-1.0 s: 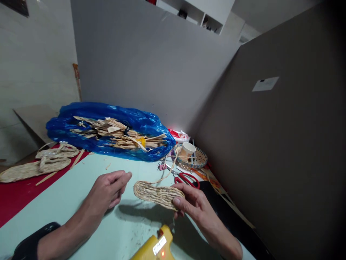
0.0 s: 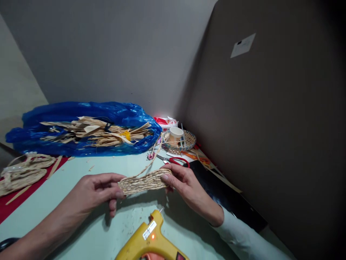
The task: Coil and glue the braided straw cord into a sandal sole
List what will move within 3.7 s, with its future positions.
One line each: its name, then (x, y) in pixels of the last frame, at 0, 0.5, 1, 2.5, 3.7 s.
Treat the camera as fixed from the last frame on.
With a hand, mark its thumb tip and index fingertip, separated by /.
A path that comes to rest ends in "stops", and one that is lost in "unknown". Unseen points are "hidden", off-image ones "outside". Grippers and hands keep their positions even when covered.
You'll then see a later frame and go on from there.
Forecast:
left hand: (127, 189)/(128, 182) (122, 183)/(125, 169) (121, 177)/(122, 174) (121, 179)/(118, 180) (126, 178)/(127, 174)
right hand: (160, 175)/(159, 179) (163, 172)/(163, 177) (164, 169)/(161, 172) (165, 170)/(162, 170) (160, 175)/(158, 176)

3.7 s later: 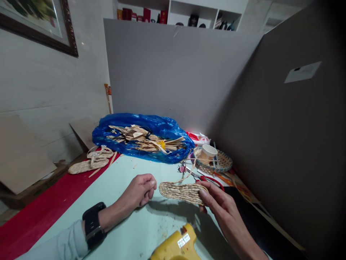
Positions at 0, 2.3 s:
left hand: (161, 182)/(161, 179) (155, 174)/(141, 181)

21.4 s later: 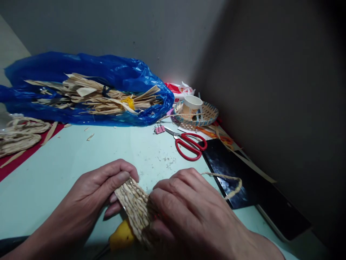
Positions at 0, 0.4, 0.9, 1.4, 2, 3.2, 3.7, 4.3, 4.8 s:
coiled straw sandal sole with cord: (138, 211) (141, 201) (141, 197) (148, 199) (150, 201) (148, 201) (148, 201) (151, 184) (147, 195)
left hand: (136, 170)/(135, 183) (135, 172)/(138, 180) (136, 174)/(139, 183) (139, 199)/(147, 183) (135, 198)/(147, 188) unknown
right hand: (151, 213)/(152, 209) (135, 213)/(145, 197) (143, 210)/(144, 200) (154, 211)/(154, 203) (145, 222)/(159, 192) (150, 222)/(161, 196) (154, 223)/(164, 198) (163, 203)/(169, 187) (160, 210)/(165, 189)

